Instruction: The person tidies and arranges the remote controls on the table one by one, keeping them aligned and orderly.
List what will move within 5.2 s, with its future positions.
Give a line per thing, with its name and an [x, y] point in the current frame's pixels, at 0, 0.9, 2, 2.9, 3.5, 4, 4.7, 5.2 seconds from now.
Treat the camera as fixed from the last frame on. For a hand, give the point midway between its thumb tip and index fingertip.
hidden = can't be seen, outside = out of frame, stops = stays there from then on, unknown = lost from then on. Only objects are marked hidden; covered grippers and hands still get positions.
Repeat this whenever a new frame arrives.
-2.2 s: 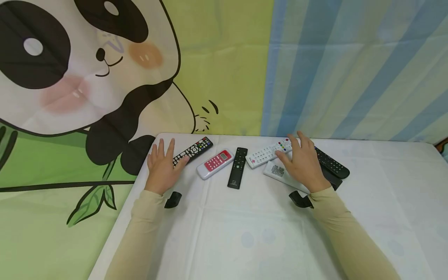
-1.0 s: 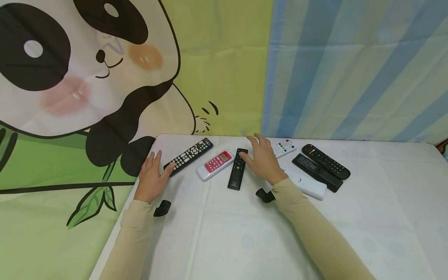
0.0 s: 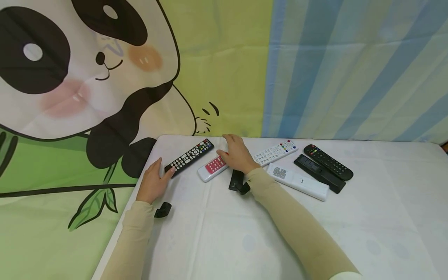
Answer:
black remote with white buttons: [189, 157] [189, 157] [187, 158] [187, 161] [188, 165] [189, 166] stops
left hand: [163, 163] [167, 167] [165, 170] [167, 176] [173, 182] [178, 186] stops
right hand: [219, 142] [207, 147] [203, 150] unknown

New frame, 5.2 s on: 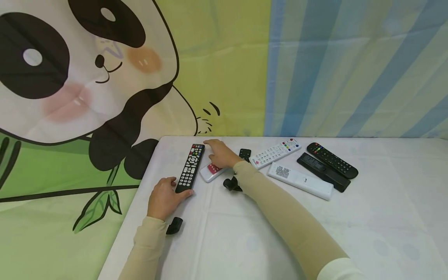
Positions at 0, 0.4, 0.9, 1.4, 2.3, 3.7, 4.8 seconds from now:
left hand: [181, 187] [180, 182] [182, 178] [185, 173] [196, 170] [203, 176] [202, 174]
right hand: [203, 148] [207, 146] [214, 144] [218, 145] [226, 152] [229, 162] [228, 156]

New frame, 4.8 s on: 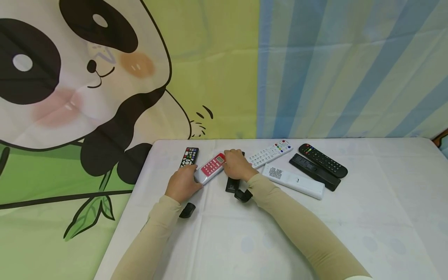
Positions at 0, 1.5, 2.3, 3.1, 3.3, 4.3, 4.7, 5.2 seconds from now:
left hand: [196, 177] [194, 180] [196, 184] [197, 187] [197, 187] [196, 184] [198, 181] [201, 181]
right hand: [222, 158] [212, 154] [207, 155] [207, 157] [208, 157] [212, 152] [216, 149] [221, 149]

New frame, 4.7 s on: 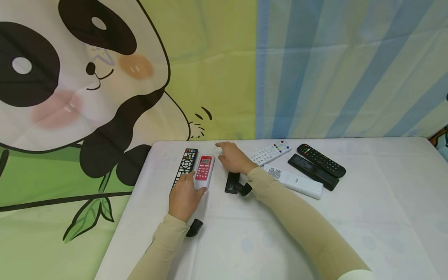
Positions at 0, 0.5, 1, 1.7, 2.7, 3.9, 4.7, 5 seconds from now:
slim black remote: [232, 180] [232, 180] [232, 180] [232, 180] [232, 180] [232, 173] [227, 173] [224, 174]
left hand: [197, 182] [201, 182] [207, 181] [215, 182] [224, 188] [226, 190] [222, 190] [218, 191]
right hand: [215, 150] [220, 150] [225, 150] [232, 150] [234, 155] [233, 155] [226, 155] [224, 155]

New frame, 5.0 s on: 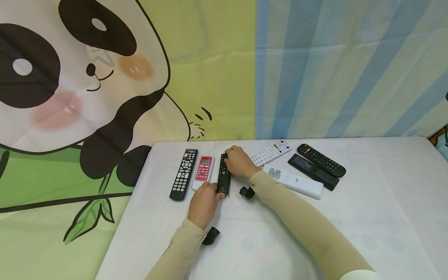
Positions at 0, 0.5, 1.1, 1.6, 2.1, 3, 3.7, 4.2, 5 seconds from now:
slim black remote: [224, 174] [221, 176] [220, 176] [220, 176] [220, 162] stops
left hand: [219, 191] [215, 193] [214, 194] [214, 194] [215, 190] [220, 176] [229, 165] [236, 162] [243, 163]
right hand: [224, 156] [221, 157] [221, 158] [221, 157] [225, 154] [237, 150] [252, 147] [265, 145] unknown

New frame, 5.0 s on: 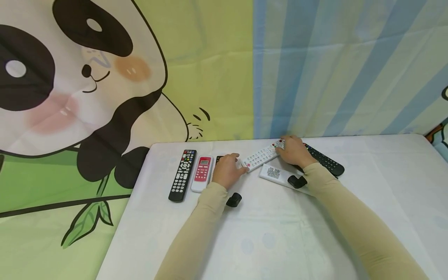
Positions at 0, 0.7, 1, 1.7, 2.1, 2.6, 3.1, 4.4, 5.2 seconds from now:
white remote with colored buttons: [264, 156] [264, 156] [263, 156] [260, 157] [257, 158] [252, 161] [247, 164] [241, 175] [240, 176]
left hand: [242, 163] [243, 166] [243, 166] [239, 169] [237, 171] [233, 176] [229, 179] [231, 195] [236, 200]

